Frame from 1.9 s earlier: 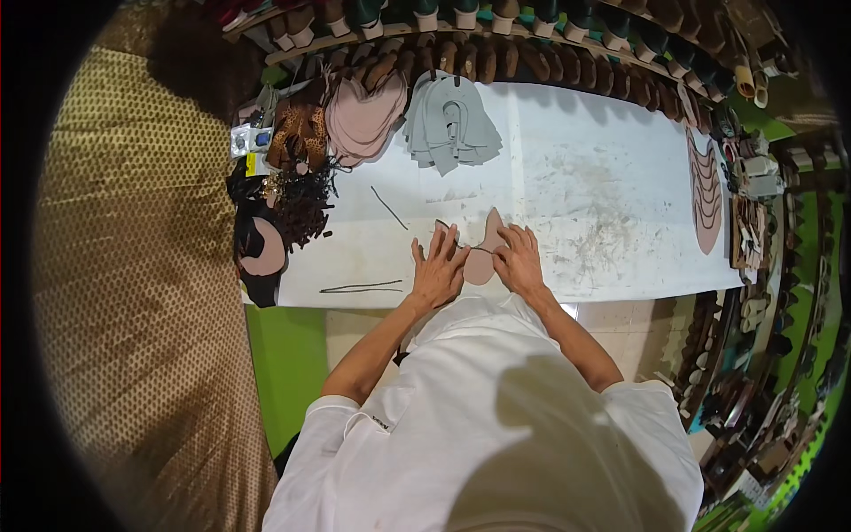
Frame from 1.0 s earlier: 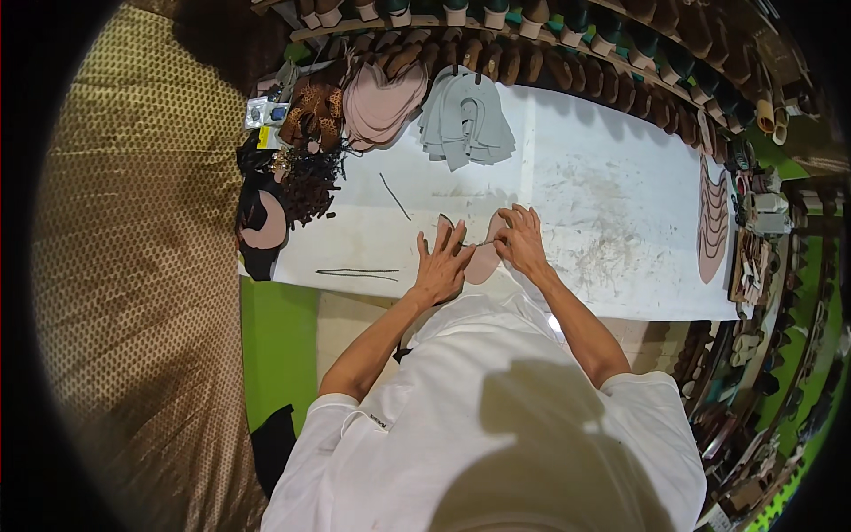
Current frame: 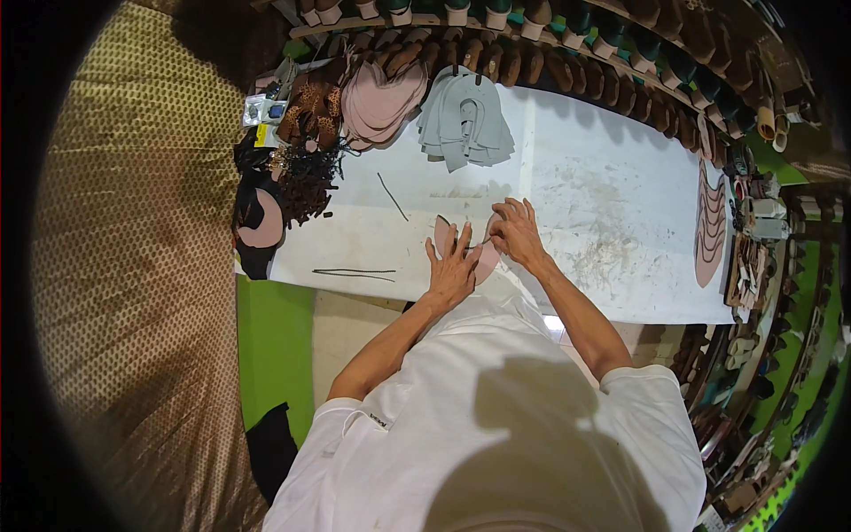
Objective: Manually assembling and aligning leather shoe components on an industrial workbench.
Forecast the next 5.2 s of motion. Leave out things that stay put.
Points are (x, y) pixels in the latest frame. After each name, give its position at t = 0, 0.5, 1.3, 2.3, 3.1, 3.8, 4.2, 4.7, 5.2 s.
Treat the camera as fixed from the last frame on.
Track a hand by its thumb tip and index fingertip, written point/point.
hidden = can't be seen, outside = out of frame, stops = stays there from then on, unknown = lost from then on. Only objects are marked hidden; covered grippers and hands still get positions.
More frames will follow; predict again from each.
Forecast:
pink U-shaped leather shoe upper: (484, 263) (485, 264) (486, 261) (491, 256) (492, 254) stops
left hand: (470, 270)/(480, 249) (471, 272)/(483, 247) (471, 271)/(479, 246) (481, 261)/(485, 242) (482, 260)/(485, 238) (483, 260)/(486, 234) (483, 260)/(486, 232) (487, 260)/(488, 231) (483, 253)/(488, 227)
right hand: (495, 240)/(496, 237) (501, 250)/(504, 248) (501, 236)/(505, 233) (496, 230)/(494, 227) (493, 229)/(493, 224) (495, 225)/(495, 222) (493, 223)/(494, 220) stops

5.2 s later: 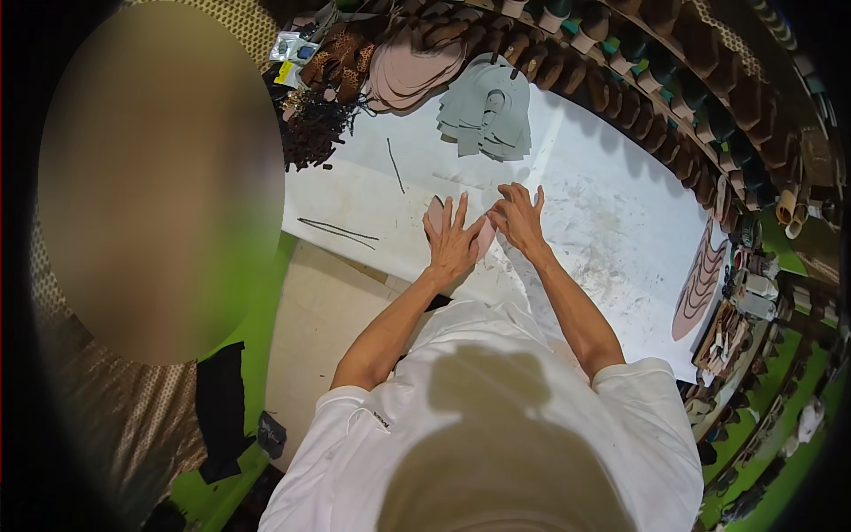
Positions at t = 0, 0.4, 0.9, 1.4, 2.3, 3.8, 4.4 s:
pink U-shaped leather shoe upper: (483, 243) (483, 243) (482, 242) (483, 241) (455, 258) (512, 294) (613, 386)
thin black trim strip: (468, 230) (468, 229) (468, 229) (470, 226) (456, 237) (517, 282) (623, 378)
left hand: (470, 244)/(483, 220) (473, 241)/(483, 217) (472, 242)/(483, 217) (472, 243)/(483, 216) (444, 254)/(448, 231) (493, 254)/(487, 248) (599, 336)/(594, 329)
right hand: (492, 216)/(497, 214) (494, 212)/(499, 212) (493, 213)/(499, 213) (505, 199)/(508, 189) (472, 250)/(464, 238) (545, 284)/(547, 283) (627, 373)/(629, 371)

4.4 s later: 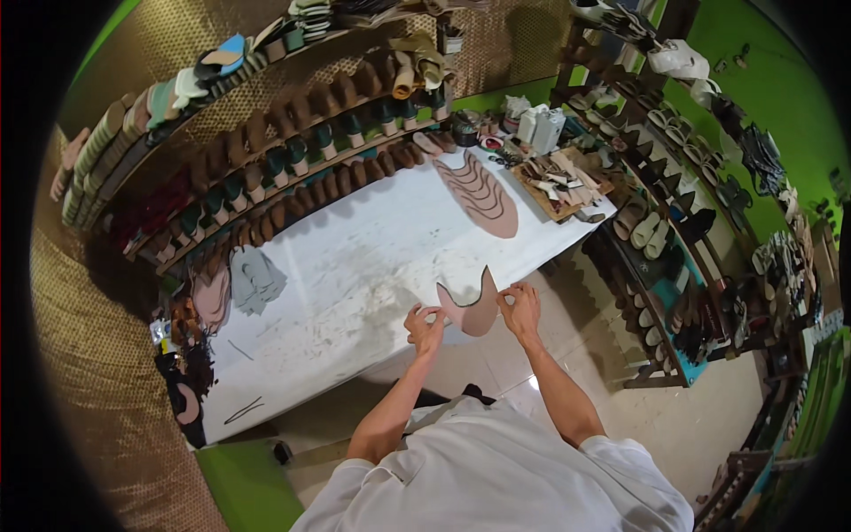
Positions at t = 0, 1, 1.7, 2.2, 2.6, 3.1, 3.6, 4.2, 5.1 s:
pink U-shaped leather shoe upper: (473, 318) (517, 248) (511, 234) stops
thin black trim strip: (467, 305) (511, 239) (504, 225) stops
left hand: (443, 310)/(439, 311) (489, 259)/(487, 260) (478, 251)/(474, 253) (477, 252)/(473, 255) (471, 253)/(465, 256) (435, 300)/(421, 300) (358, 388)/(344, 389) (294, 421)/(280, 419) (236, 350)/(227, 337)
right hand: (500, 299)/(502, 296) (533, 237)/(533, 236) (523, 225)/(524, 222) (521, 227)/(522, 223) (515, 220)/(515, 210) (465, 253)/(460, 245) (381, 335)/(375, 329) (301, 340)/(300, 334) (228, 306)/(227, 304)

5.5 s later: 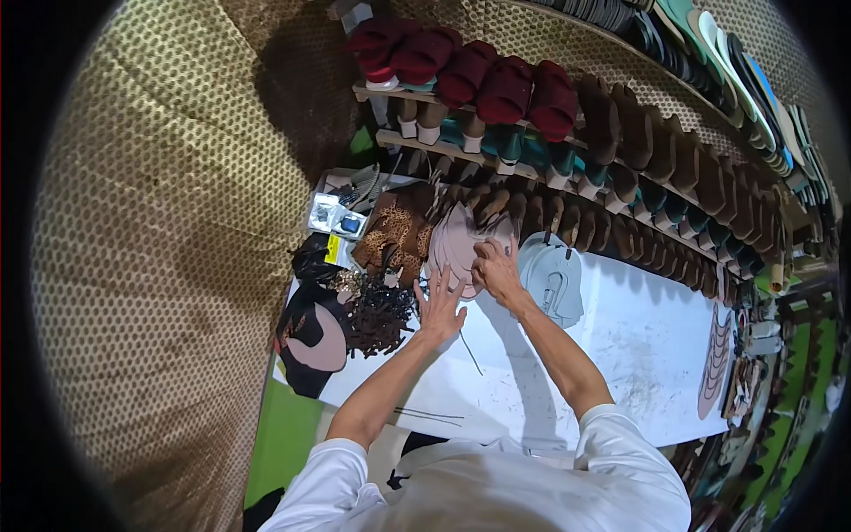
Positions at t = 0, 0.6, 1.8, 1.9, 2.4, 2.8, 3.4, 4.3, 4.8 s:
pink U-shaped leather shoe upper: (460, 262) (498, 208) (525, 413) (525, 413) (525, 413) (525, 413) (525, 413) (514, 410) (512, 408)
thin black trim strip: (428, 414) (428, 414) (451, 416) (450, 416) (491, 411) (525, 414) (523, 411) (532, 405) (531, 397)
left hand: (464, 310)/(464, 283) (458, 315)/(459, 290) (445, 408)/(447, 392) (450, 411)/(452, 395) (471, 405)/(469, 401) (488, 396)/(488, 393) (478, 387)/(492, 375) (483, 391)/(496, 377) (482, 395)/(498, 377)
right hand: (476, 272)/(478, 269) (535, 220)/(535, 214) (467, 415)/(467, 409) (462, 415)/(463, 410) (515, 411)/(519, 407) (558, 423)/(561, 422) (529, 413)/(535, 407) (514, 383)/(515, 380) (507, 373)/(506, 371)

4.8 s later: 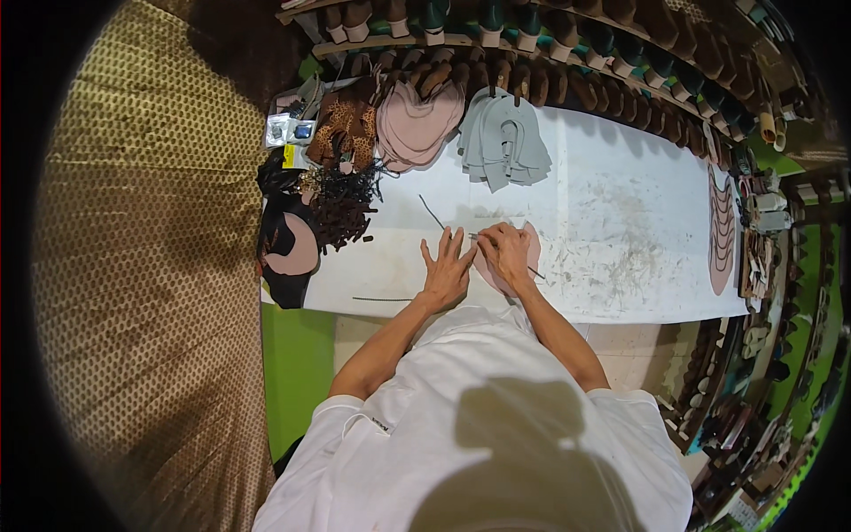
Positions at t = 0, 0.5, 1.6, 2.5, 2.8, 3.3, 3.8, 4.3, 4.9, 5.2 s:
right hand: (483, 239)/(482, 238) (485, 242)/(486, 242) (486, 241)/(487, 242) (485, 242)/(486, 240) (491, 253)/(494, 248) (496, 255)/(499, 243) (498, 250)/(501, 248) (496, 252)/(499, 251) stops

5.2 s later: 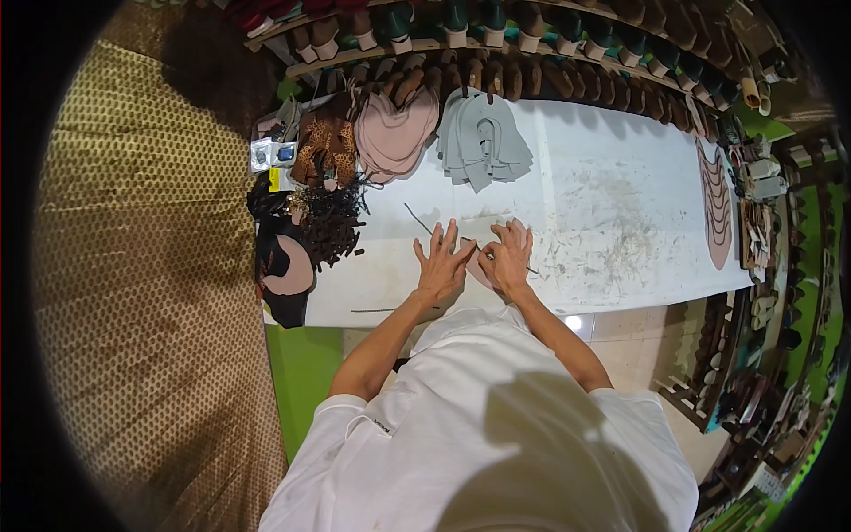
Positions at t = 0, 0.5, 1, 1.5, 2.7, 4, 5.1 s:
pink U-shaped leather shoe upper: (479, 271) (480, 272) (484, 274) (482, 273) (499, 277) (501, 276) (507, 276)
left hand: (463, 264)/(474, 242) (466, 265)/(479, 247) (467, 267)/(479, 248) (467, 267)/(479, 248) (478, 277)/(484, 256) (479, 276)/(490, 259) (490, 280)/(500, 262)
right hand: (484, 255)/(487, 255) (482, 257)/(485, 253) (492, 266)/(494, 261) (491, 266)/(494, 262) (511, 281)/(516, 279) (516, 265)/(520, 262) (519, 263)/(527, 249)

